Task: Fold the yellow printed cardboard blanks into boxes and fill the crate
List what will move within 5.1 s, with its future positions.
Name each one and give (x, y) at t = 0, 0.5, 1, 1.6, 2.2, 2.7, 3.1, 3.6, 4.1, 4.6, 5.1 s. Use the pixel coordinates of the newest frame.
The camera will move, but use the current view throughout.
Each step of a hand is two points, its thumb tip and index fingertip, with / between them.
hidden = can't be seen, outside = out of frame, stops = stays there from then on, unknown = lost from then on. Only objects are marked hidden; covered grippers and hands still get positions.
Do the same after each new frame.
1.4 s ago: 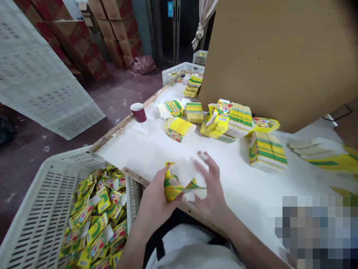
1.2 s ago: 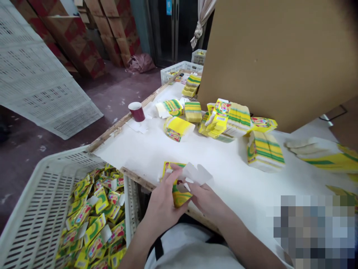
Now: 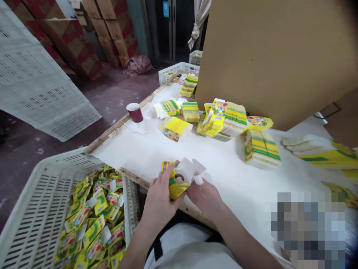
yellow printed cardboard box blank: (178, 187) (178, 185) (178, 183) (177, 183) (163, 173) (163, 172) (166, 172) (156, 177) (158, 178) (174, 187) (175, 181)
left hand: (183, 190)/(175, 166) (177, 186)/(172, 166) (175, 185)/(170, 163) (170, 182)/(170, 166) (160, 174)/(164, 162) (160, 174)/(166, 163) (164, 174)/(168, 162) (162, 178)/(148, 157) (168, 179)/(149, 157) (176, 187)/(171, 172) (175, 187)/(166, 166)
right hand: (191, 174)/(176, 165) (190, 175)/(185, 176) (187, 184)/(188, 175) (190, 170)/(196, 173) (186, 174)/(178, 174) (180, 173)/(176, 172) (187, 168)/(181, 167) (215, 151)/(215, 151) (236, 153)/(230, 149) (180, 178)/(166, 170) (185, 179)/(174, 163)

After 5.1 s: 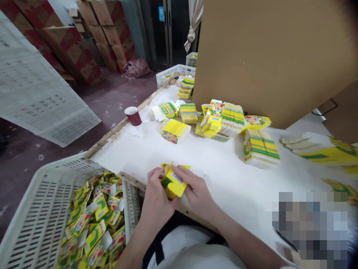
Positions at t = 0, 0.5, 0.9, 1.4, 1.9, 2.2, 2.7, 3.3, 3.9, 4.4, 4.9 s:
yellow printed cardboard box blank: (173, 184) (165, 190) (165, 191) (162, 189) hidden hidden hidden hidden hidden hidden hidden
yellow printed cardboard box blank: (168, 167) (168, 167) (168, 167) (168, 167) (168, 167) (168, 167) (182, 166) (180, 157) (176, 184) (180, 174) (190, 186)
left hand: (174, 190)/(164, 169) (169, 199)/(165, 177) (170, 200)/(166, 180) (158, 198)/(154, 177) (179, 194)/(174, 159) (179, 187)/(179, 162) (176, 176)/(172, 158) (177, 174)/(146, 150) (152, 177)/(161, 167) (162, 171)/(163, 172) (182, 189)/(168, 161)
right hand: (183, 182)/(172, 166) (182, 192)/(168, 191) (182, 196)/(166, 193) (174, 193)/(170, 163) (192, 209)/(186, 211) (185, 207)/(176, 199) (190, 169)/(181, 163) (190, 172)/(185, 163) (176, 194)/(178, 186) (187, 176)/(180, 174) (188, 182)/(177, 181)

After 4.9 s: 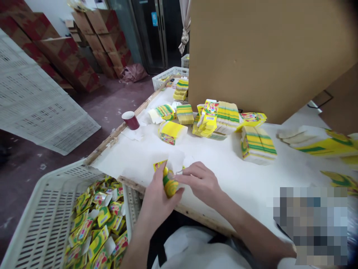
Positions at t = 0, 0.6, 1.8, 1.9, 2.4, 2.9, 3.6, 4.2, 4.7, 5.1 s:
yellow printed cardboard box blank: (161, 166) (161, 166) (161, 166) (161, 166) (161, 166) (161, 166) (152, 187) (157, 183) (164, 183) (171, 191)
left hand: (179, 189)/(164, 162) (180, 191)/(166, 170) stops

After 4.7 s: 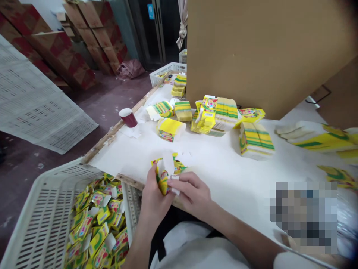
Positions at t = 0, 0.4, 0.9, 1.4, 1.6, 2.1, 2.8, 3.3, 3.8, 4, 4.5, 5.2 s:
yellow printed cardboard box blank: (164, 179) (171, 187) (175, 188) (176, 181) (171, 183) (167, 183) hidden hidden hidden hidden hidden hidden
yellow printed cardboard box blank: (175, 164) (175, 164) (175, 164) (175, 164) (175, 164) (175, 164) (167, 165) (147, 182) (142, 188) (157, 175) (155, 195) (171, 186)
left hand: (174, 183)/(159, 162) (178, 190)/(164, 167) (176, 191)/(174, 177) (176, 189)/(172, 169) (171, 190)/(168, 172) (166, 191)/(161, 172) (139, 183)/(127, 170) (112, 185)/(138, 172) (101, 202)/(138, 176) (131, 186)/(143, 173) (163, 207)/(146, 162) (177, 191)/(164, 166)
right hand: (179, 187)/(172, 182) (180, 169)/(174, 175) (176, 179)/(170, 175) (179, 184)/(174, 161) (182, 185)/(172, 164) (174, 191)/(168, 168) (185, 172)/(174, 160) (166, 203)/(163, 178) (165, 199)/(155, 194) (175, 181)/(165, 177) (180, 187)/(169, 193) (181, 172)/(184, 170)

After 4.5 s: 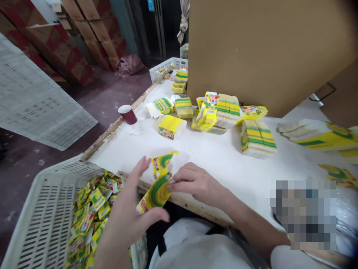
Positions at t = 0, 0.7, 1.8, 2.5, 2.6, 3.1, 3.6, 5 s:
yellow printed cardboard box blank: (156, 194) (172, 185) (176, 177) (169, 183) (149, 183) hidden hidden hidden
yellow printed cardboard box blank: (163, 162) (163, 162) (163, 162) (163, 162) (163, 162) (167, 164) (163, 164) (158, 173)
left hand: (164, 206)/(146, 160) (178, 189)/(165, 165) (177, 185)/(169, 167) (169, 190)/(162, 171) (150, 192)/(140, 175) (136, 189)/(126, 175) (154, 176)/(137, 159) (149, 170)/(150, 168)
right hand: (181, 186)/(170, 192) (182, 170)/(185, 169) (183, 179)/(176, 160) (176, 191)/(169, 169) (179, 182)/(175, 156) (187, 169)/(174, 158) (186, 172)/(172, 160) (180, 173)/(172, 173)

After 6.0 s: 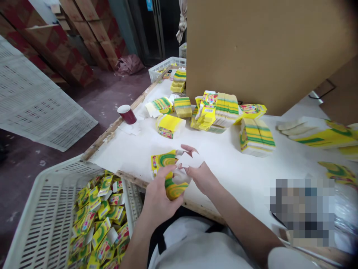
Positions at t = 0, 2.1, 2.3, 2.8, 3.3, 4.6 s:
yellow printed cardboard box blank: (164, 161) (166, 161) (164, 162) (147, 181) (160, 178) (176, 185)
right hand: (180, 166)/(181, 149) (186, 166)/(175, 155) (184, 172)/(173, 156) (160, 202)/(158, 181) (168, 189)/(171, 176) (174, 180)/(169, 157)

